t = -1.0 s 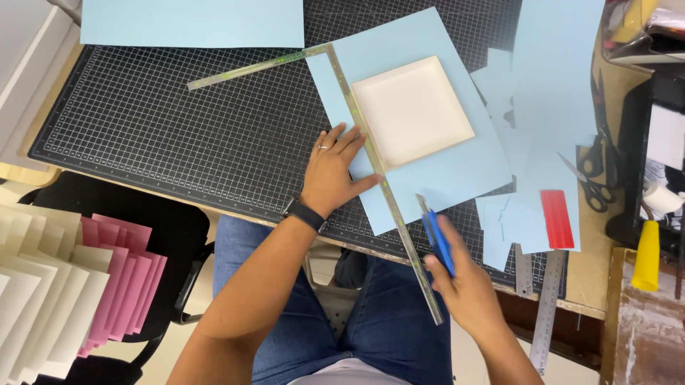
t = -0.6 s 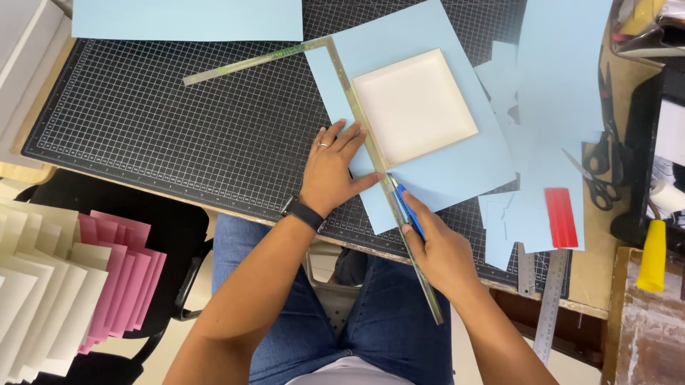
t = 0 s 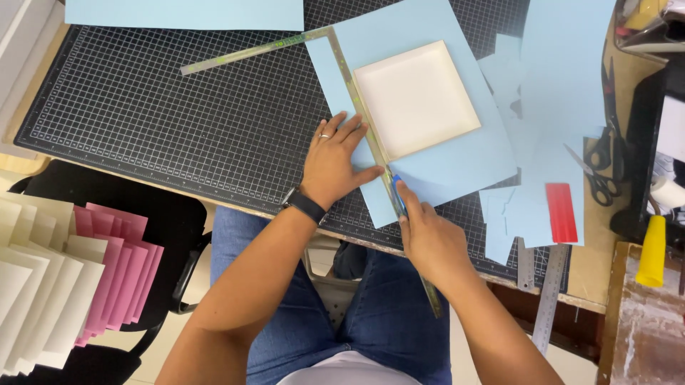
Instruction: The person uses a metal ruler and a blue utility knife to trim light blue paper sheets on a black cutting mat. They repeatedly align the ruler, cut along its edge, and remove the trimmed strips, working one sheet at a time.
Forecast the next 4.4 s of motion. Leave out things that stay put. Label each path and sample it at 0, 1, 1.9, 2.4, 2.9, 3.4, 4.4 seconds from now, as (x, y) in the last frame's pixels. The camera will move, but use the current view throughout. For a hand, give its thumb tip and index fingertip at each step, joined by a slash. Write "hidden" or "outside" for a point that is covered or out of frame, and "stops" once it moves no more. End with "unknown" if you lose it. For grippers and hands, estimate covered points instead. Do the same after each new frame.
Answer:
L-shaped metal ruler: (378, 157) (404, 167) (453, 157) (436, 189) (415, 195) stops
blue utility knife: (399, 197) (514, 286) (506, 274) (476, 265) (443, 272) (451, 251) (425, 219)
light blue paper sheet with white box tray: (415, 104) (417, 104) (331, 148) (348, 142) stops
left hand: (381, 171)/(365, 126) (372, 156)/(382, 140) (372, 190)/(376, 159) (404, 189)/(405, 142) (385, 192)/(424, 185) (413, 212)/(410, 192) (414, 211)/(410, 190)
right hand: (404, 218)/(400, 183) (483, 332)/(475, 280) (477, 298)/(479, 269) (449, 288)/(452, 259) (423, 292)/(427, 265) (439, 270)/(464, 227) (419, 244)/(430, 207)

